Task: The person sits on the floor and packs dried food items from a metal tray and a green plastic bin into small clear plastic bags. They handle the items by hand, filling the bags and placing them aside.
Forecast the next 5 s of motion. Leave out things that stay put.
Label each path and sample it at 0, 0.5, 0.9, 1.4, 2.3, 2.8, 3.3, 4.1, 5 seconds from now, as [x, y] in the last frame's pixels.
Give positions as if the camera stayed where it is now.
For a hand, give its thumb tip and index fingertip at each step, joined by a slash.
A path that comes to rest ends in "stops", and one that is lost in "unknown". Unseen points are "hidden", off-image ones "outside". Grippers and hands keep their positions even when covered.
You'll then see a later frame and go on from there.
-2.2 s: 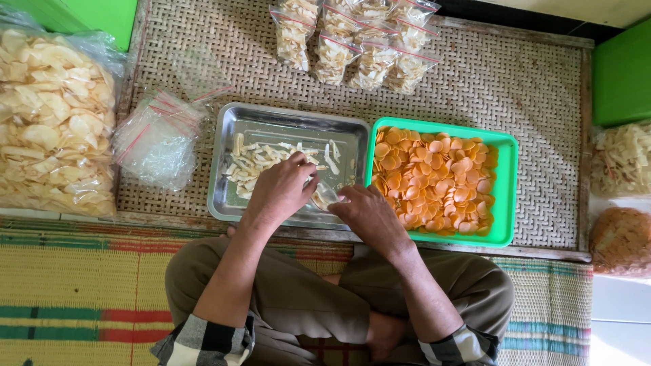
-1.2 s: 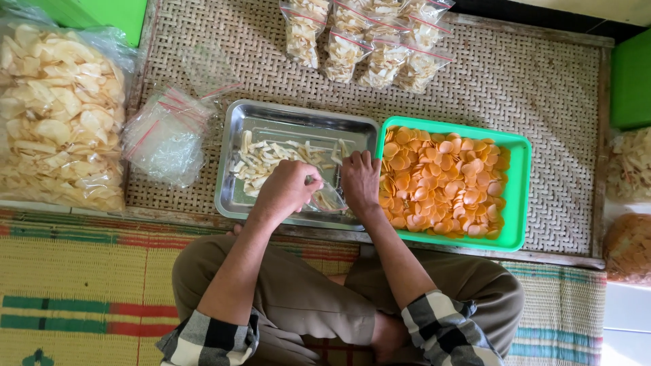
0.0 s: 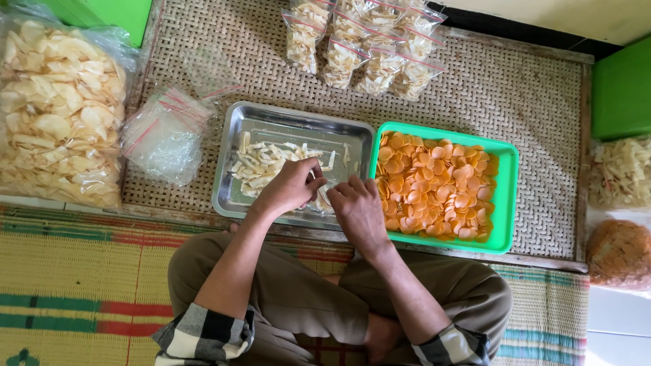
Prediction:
small clear zip bag with red seal: [323, 198] [330, 203] [326, 200] [330, 201] [329, 214] [325, 209] [329, 205] [327, 198] [329, 204]
left hand: [325, 182]/[322, 183] [318, 192]/[316, 193] [315, 188]/[312, 188] [319, 187]/[316, 187] [322, 203]/[316, 205] [317, 199]/[309, 202] [315, 193]/[311, 195] [322, 182]/[316, 187] [318, 194]/[312, 197]
right hand: [337, 194]/[336, 201] [350, 168]/[346, 154] [341, 158]/[338, 159] [354, 176]/[354, 176] [341, 180]/[341, 167] [325, 177]/[326, 169] [336, 184]/[338, 177] [344, 189]/[353, 179] [356, 176]/[355, 172]

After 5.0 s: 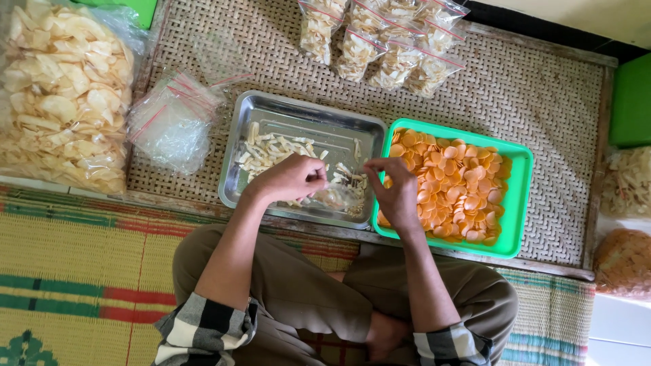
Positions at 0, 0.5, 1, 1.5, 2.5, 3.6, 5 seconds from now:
left hand: [326, 186]/[320, 189] [326, 191]/[320, 193] [329, 190]/[320, 190] [335, 187]/[323, 190] [336, 194]/[326, 197] [340, 188]/[333, 190] [344, 185]/[341, 188]
right hand: [366, 169]/[365, 166] [335, 193]/[346, 170] [341, 179]/[348, 181] [355, 177]/[352, 176] [348, 212]/[350, 211] [377, 168]/[380, 156] [348, 194]/[352, 190]

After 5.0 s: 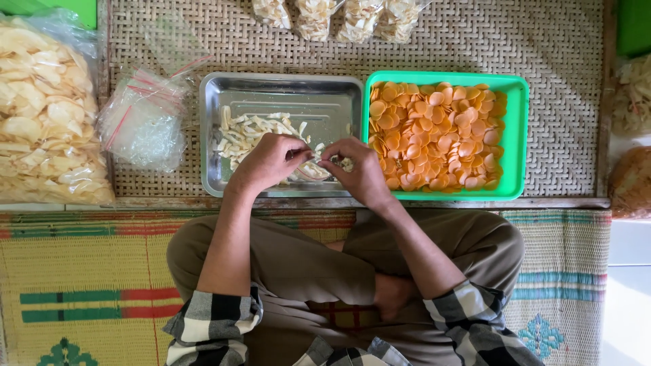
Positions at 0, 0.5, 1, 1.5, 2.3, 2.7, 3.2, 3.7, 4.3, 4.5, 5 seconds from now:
small clear zip bag with red seal: [311, 170] [313, 169] [318, 167] [315, 160] [310, 164] [310, 165] [310, 165] [305, 166] [313, 157] [310, 156] [321, 152]
left hand: [311, 156]/[310, 160] [310, 153]/[309, 157] [307, 158]/[304, 156] [302, 153]/[302, 152] [297, 156]/[296, 155] [300, 157]/[297, 157] [302, 156]/[299, 160] [302, 155]/[305, 156] [306, 148]/[301, 149] [301, 150]/[300, 153] [306, 139]/[308, 139]
right hand: [318, 165]/[321, 160] [325, 160]/[325, 160] [356, 155]/[352, 146] [339, 170]/[344, 154] [346, 167]/[345, 171] [346, 163]/[347, 165] [336, 156]/[335, 150] [316, 163]/[315, 162] [324, 168]/[325, 171] [321, 166]/[318, 162] [277, 192]/[285, 181]

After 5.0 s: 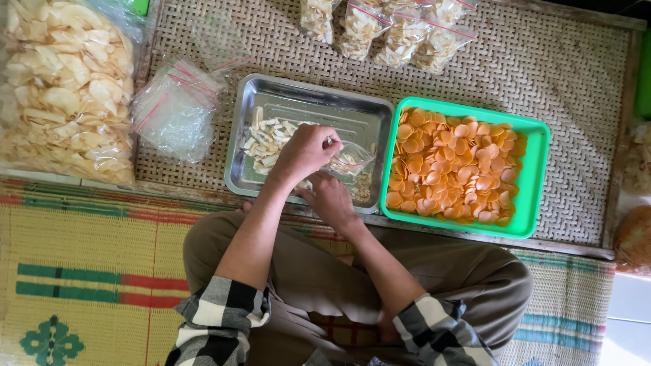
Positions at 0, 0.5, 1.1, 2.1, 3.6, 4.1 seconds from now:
right hand: [298, 192]/[307, 183] [306, 186]/[311, 186] [375, 175]/[376, 171] [371, 153]/[366, 150] [336, 190]/[339, 189] [378, 169]/[379, 166]

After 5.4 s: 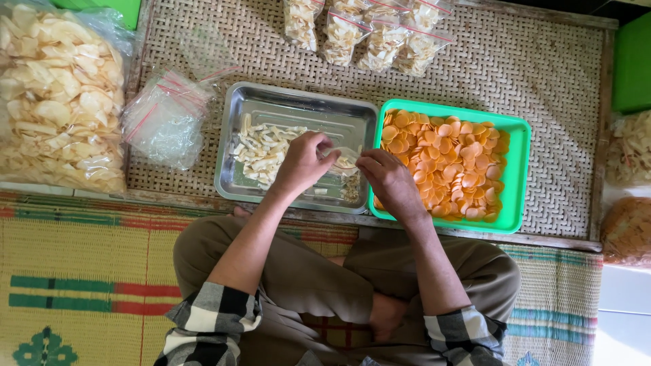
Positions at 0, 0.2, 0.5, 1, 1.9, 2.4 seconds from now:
left hand: [339, 152]/[330, 149] [336, 154]/[323, 149] [262, 104]/[267, 106] [338, 160]/[332, 163] [332, 148]/[336, 144] [336, 146]/[338, 145]
right hand: [361, 167]/[357, 164] [363, 168]/[361, 165] [364, 164]/[362, 163] [364, 172]/[359, 175] [319, 184]/[315, 182] [316, 192]/[314, 184]

